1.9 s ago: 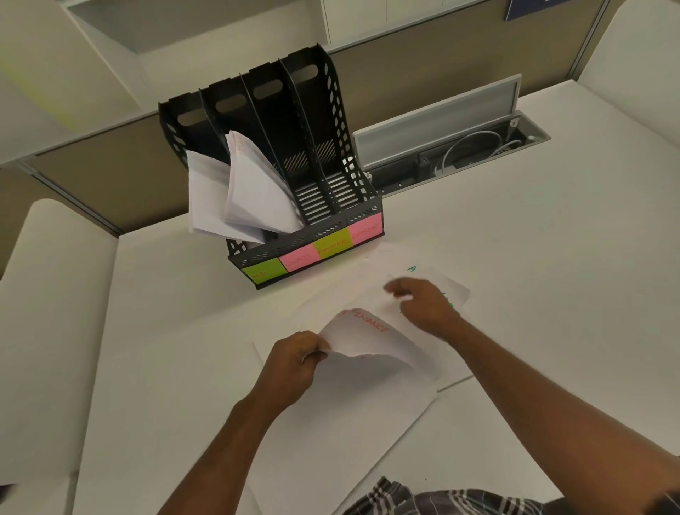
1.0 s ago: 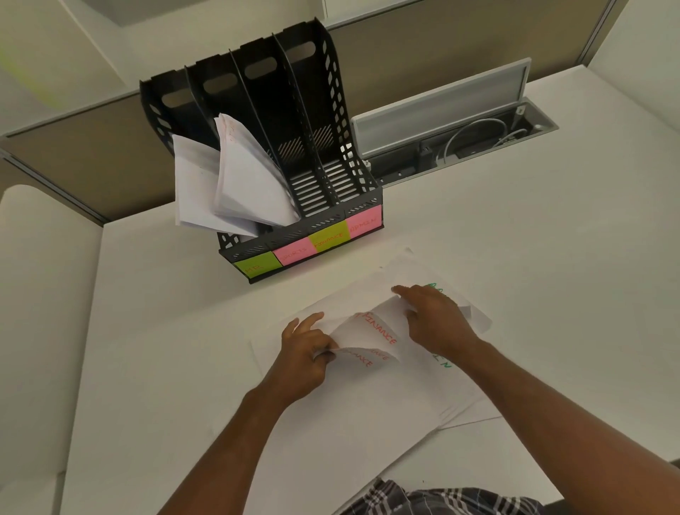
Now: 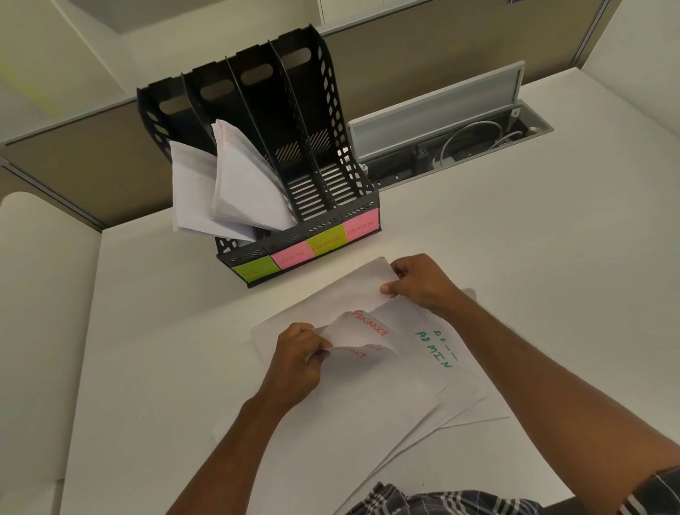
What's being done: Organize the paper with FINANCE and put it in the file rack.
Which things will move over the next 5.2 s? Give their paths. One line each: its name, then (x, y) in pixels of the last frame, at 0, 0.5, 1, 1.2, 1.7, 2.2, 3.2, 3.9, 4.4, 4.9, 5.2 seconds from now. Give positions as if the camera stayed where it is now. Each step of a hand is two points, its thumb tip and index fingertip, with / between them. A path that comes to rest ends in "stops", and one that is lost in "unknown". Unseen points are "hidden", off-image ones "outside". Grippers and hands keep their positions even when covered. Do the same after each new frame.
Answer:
white papers marked FINANCE in orange: (340, 404) (322, 387) (333, 386) (334, 385) (331, 380) (347, 364) (361, 363) (337, 320) (332, 316) (348, 356) (355, 373)
left hand: (325, 356)/(329, 349) (305, 326)/(311, 323) (329, 342)/(325, 333) (325, 343)/(325, 333) (309, 326)/(312, 321) (298, 324)/(302, 323) (293, 314)/(279, 293) (314, 342)/(279, 314) (287, 336)/(300, 335) (290, 347)/(298, 345) (290, 353)/(293, 346)
right hand: (379, 286)/(383, 280) (378, 279)/(371, 276) (399, 279)/(377, 271) (385, 285)/(381, 278) (439, 153)/(428, 142) (396, 195)/(386, 198) (381, 318)/(378, 307) (363, 311)/(364, 301) (369, 306)/(373, 321) (394, 316)/(388, 319) (397, 326)/(392, 322)

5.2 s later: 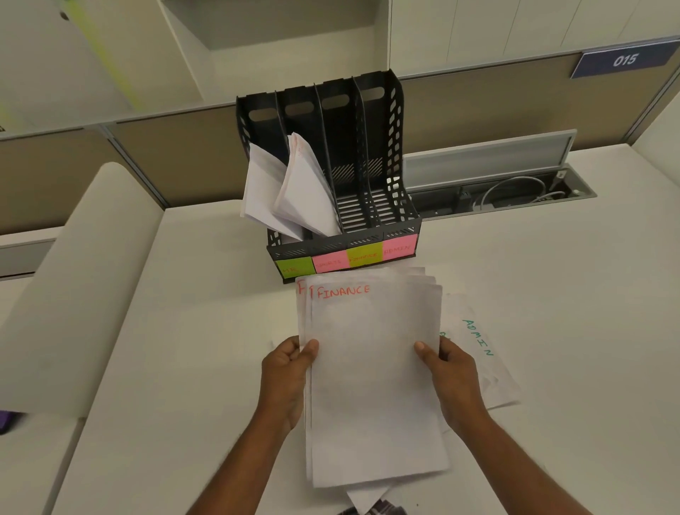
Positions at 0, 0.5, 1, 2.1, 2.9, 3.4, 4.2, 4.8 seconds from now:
white papers marked FINANCE in orange: (372, 377) (376, 382) (377, 385) (376, 382) (373, 377) (367, 379) (374, 388) (352, 274)
left hand: (316, 345)/(320, 339) (310, 337)/(303, 318) (316, 336)/(317, 340) (310, 324)/(315, 319) (304, 316)/(310, 312) (299, 315)/(307, 312) (300, 325)/(308, 319) (316, 308)/(311, 289)
right hand: (419, 343)/(415, 338) (425, 344)/(424, 337) (424, 343)/(423, 334) (427, 346)/(429, 343) (427, 349)/(434, 348) (418, 370)/(423, 367) (403, 362)/(405, 341) (399, 306)/(407, 328)

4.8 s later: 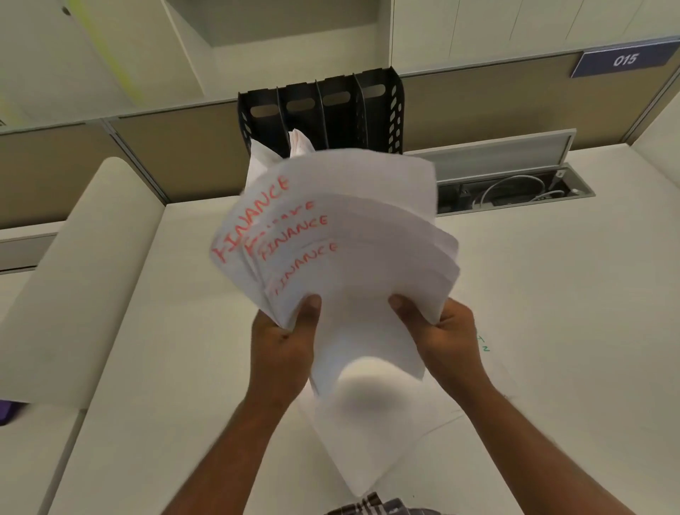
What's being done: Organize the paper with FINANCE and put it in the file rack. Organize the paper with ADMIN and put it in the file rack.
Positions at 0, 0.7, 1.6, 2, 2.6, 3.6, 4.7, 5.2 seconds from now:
white papers marked FINANCE in orange: (351, 265) (357, 305) (347, 153) (350, 181) stops
white papers marked ADMIN in green: (382, 419) (382, 419) (382, 419) (382, 419) (408, 380) (422, 388) (409, 399) (398, 400)
left hand: (316, 300)/(311, 282) (322, 318)/(319, 315) (344, 139)/(345, 140) (357, 246)/(352, 230) (370, 362)/(360, 329) (369, 356)/(361, 322) (364, 363)/(351, 318) (362, 355)/(360, 348)
right hand: (396, 300)/(405, 321) (384, 326)/(383, 309) (360, 206)/(361, 198) (405, 237)/(401, 229) (453, 370)/(461, 353) (457, 369)/(468, 356) (457, 358)/(449, 349) (452, 363)/(436, 354)

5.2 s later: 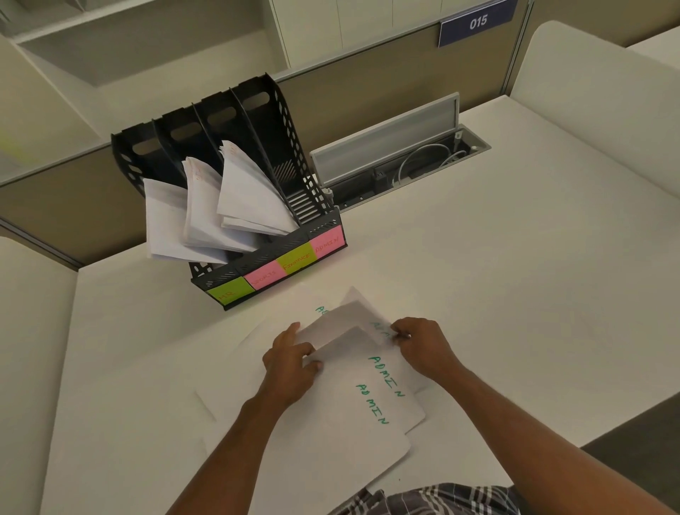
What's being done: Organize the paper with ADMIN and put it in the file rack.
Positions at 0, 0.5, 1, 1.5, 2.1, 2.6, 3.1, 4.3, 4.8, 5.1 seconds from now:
white papers marked ADMIN in green: (335, 404) (316, 394) (316, 396) (306, 408) (317, 384) (321, 389) (192, 259) (276, 327) (236, 199) (208, 80)
left hand: (320, 361)/(317, 354) (303, 358)/(302, 354) (297, 360)/(279, 326) (285, 378)/(252, 335) (270, 363)/(257, 363) (265, 354)/(276, 348) (225, 300)/(218, 285) (290, 348)/(276, 334) (258, 213)/(257, 209) unknown
right hand: (403, 340)/(386, 337) (398, 348)/(383, 351) (387, 339)/(397, 320) (393, 381)/(401, 358) (360, 365)/(359, 343) (351, 343)/(352, 334) (319, 272)/(321, 273) (322, 316)/(324, 307) (344, 248)/(317, 231) (313, 165)/(306, 156)

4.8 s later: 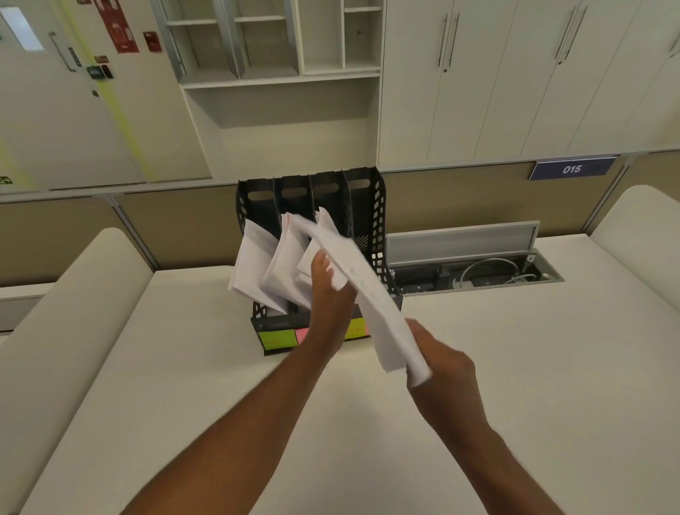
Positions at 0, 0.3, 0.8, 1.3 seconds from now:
white papers marked ADMIN in green: (372, 297) (374, 209) (364, 238) (361, 258)
right hand: (414, 345)/(395, 322) (402, 258)/(398, 248) (373, 277)/(372, 281) (372, 303)/(374, 303)

